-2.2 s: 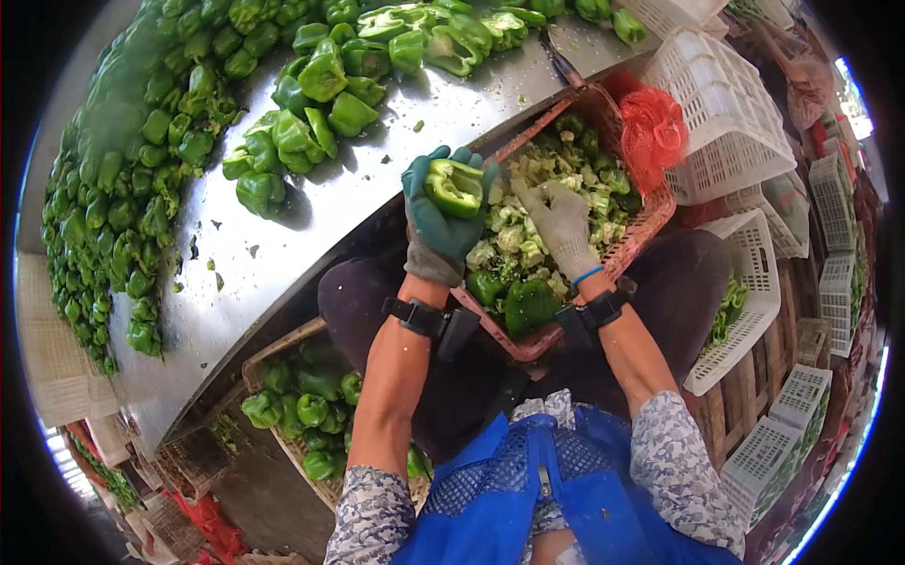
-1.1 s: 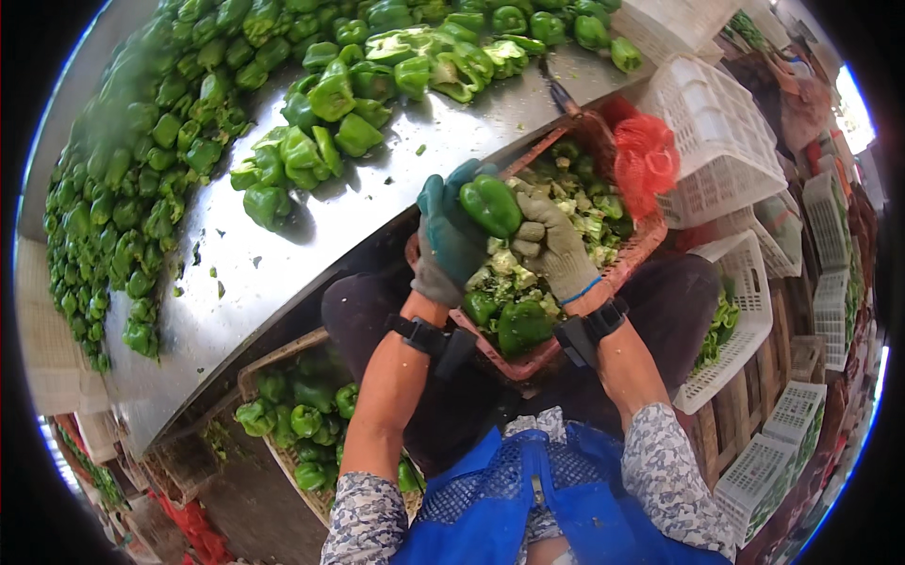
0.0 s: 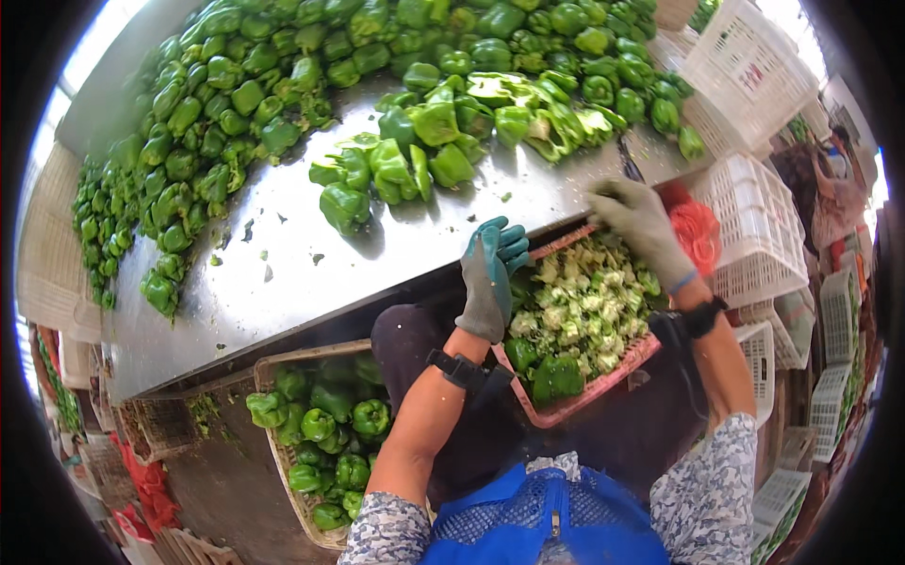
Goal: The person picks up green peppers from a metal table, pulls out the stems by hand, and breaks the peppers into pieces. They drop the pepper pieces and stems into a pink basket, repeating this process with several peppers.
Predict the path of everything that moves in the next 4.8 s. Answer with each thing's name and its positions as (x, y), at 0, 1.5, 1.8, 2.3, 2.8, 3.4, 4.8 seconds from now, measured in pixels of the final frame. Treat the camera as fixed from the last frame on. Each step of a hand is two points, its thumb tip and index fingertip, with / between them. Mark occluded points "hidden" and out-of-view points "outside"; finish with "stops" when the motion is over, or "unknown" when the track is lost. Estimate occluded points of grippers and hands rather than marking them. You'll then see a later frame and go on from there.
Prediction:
broad green pepper half: hidden (484, 255) (498, 259) (501, 258) (537, 272) (531, 269) (540, 282)
left hand: (502, 219)/(507, 222) (483, 216)/(502, 215) (517, 251)/(507, 223) (488, 231)/(508, 223) (530, 248)/(549, 237) (526, 247)/(546, 227) (533, 246)/(553, 247)
right hand: (596, 196)/(592, 194) (500, 248)/(494, 223) (504, 244)/(503, 225) (501, 240)/(504, 229) (544, 226)/(541, 220) (584, 208)/(566, 203) (569, 283)/(572, 260)

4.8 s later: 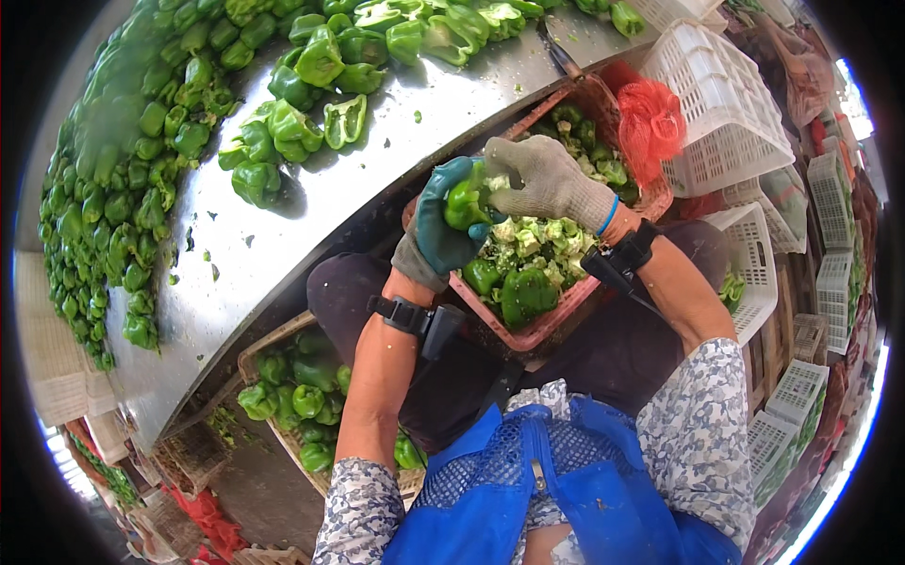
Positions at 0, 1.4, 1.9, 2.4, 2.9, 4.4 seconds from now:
broad green pepper half: (468, 199) (485, 173) (483, 181) (496, 206) (496, 201) (465, 133)
left hand: (450, 163)/(475, 157) (461, 138)/(499, 139) (501, 174)/(495, 142) (514, 186)/(517, 167) (501, 169)/(513, 157) (382, 140)/(399, 128)
right hand: (500, 193)/(498, 167) (545, 137)/(514, 137) (489, 182)/(489, 168) (492, 203)/(483, 203) (504, 192)/(497, 197) (470, 107)/(480, 110)

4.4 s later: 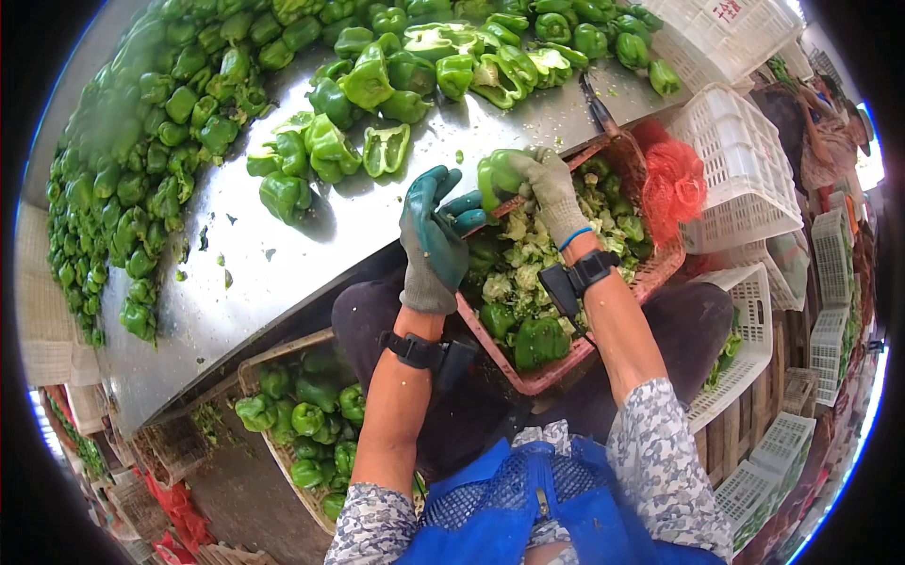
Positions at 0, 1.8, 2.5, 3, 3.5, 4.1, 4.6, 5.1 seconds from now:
broad green pepper half: (501, 178) (496, 222) (530, 219) (571, 220) hidden hidden hidden hidden
hollow green pepper half: (385, 150) (385, 150) (385, 150) (385, 150) (385, 150) (390, 151) (457, 124) (489, 169)
left hand: (426, 177)/(441, 166) (468, 188)/(505, 164) (463, 183)/(498, 173) (505, 177)/(546, 163) (510, 195)/(527, 190) (379, 196)/(386, 213) (374, 195)/(384, 197) (430, 193)/(439, 191)
right hand: (510, 153)/(518, 156) (544, 251)/(543, 244) (556, 203)/(543, 182) (610, 198)/(586, 206) (751, 290)/(758, 275) (407, 176)/(398, 153) (480, 120)/(469, 116) (507, 166)/(507, 162)

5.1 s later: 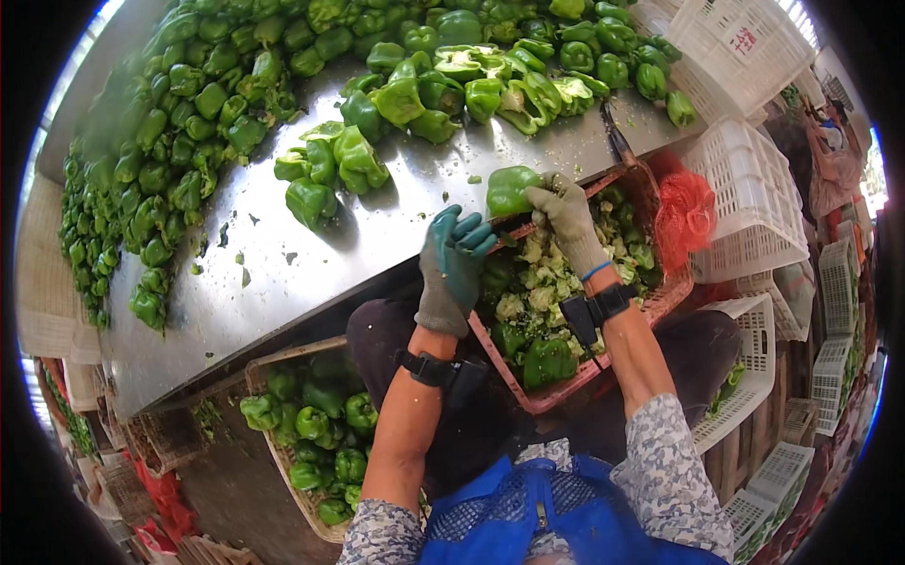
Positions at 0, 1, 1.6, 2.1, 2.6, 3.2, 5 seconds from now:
hollow green pepper half: (513, 191) (485, 240) (534, 229) (556, 237) hidden hidden hidden
large green pepper half: (520, 107) (520, 107) (520, 107) (520, 107) (520, 107) (520, 107) (515, 257)
left hand: (456, 209)/(465, 208) (474, 203)/(493, 197) (471, 202)/(510, 208) (544, 228)/(552, 194) (519, 207)/(544, 206) (486, 206)/(504, 201) (507, 223)/(526, 216)
right hand: (531, 189)/(531, 185) (520, 247)/(524, 255) (547, 235)/(544, 220) (591, 234)/(579, 235) (753, 322)/(766, 319) (533, 114)/(546, 136) (516, 251)/(522, 238)

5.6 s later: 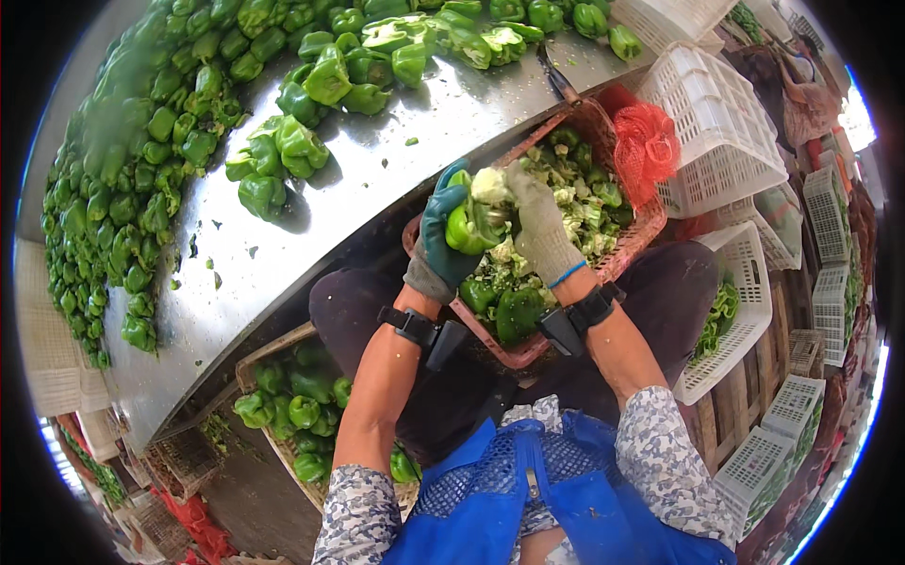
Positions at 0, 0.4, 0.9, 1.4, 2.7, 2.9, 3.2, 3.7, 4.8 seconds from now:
large green pepper half: (474, 219) (481, 221) (489, 222) (492, 226) (496, 212) (542, 202) (546, 200) (540, 176) (492, 198)
left hand: (455, 184)/(471, 164) (462, 185)/(473, 164) (503, 197)/(491, 177) (510, 219)/(501, 187) (462, 166)/(476, 184) (447, 165)/(471, 176) (438, 154)/(481, 150) (528, 202)/(511, 159) (491, 180)/(509, 161)
right hand: (513, 157)/(490, 166) (524, 175)/(510, 182) (512, 200)/(510, 215) (543, 210)/(554, 218) (497, 224)/(509, 203) (572, 195)/(546, 198) (583, 178)/(555, 189) (566, 165)/(542, 165) (525, 178)/(527, 203)

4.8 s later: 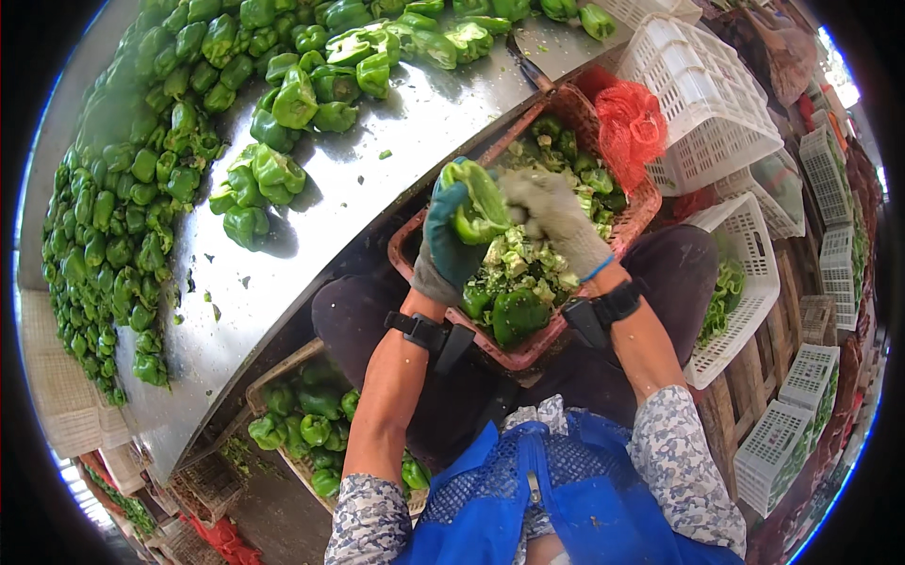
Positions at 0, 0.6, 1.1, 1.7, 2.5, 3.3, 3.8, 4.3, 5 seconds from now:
large green pepper half: (475, 202) (493, 179) (485, 193) hidden hidden hidden hidden hidden hidden
cut green pepper piece: (433, 48) (433, 48) hidden hidden (442, 33) (416, 197) hidden hidden hidden
left hand: (466, 186)/(485, 163) (442, 177)/(475, 180) (471, 173)/(464, 140) (490, 162)/(504, 155) (441, 177)/(447, 167) (405, 181)/(434, 161) (463, 187)/(454, 176) (452, 164)/(458, 169) (571, 235)/(540, 195)
right hand: (505, 177)/(511, 203) (514, 185)/(514, 182) (546, 182)/(529, 176) (764, 224)/(778, 220) (439, 53)/(449, 40) (438, 208)/(424, 180) (454, 196)/(440, 187) (477, 195)/(466, 164) (543, 171)/(529, 151)

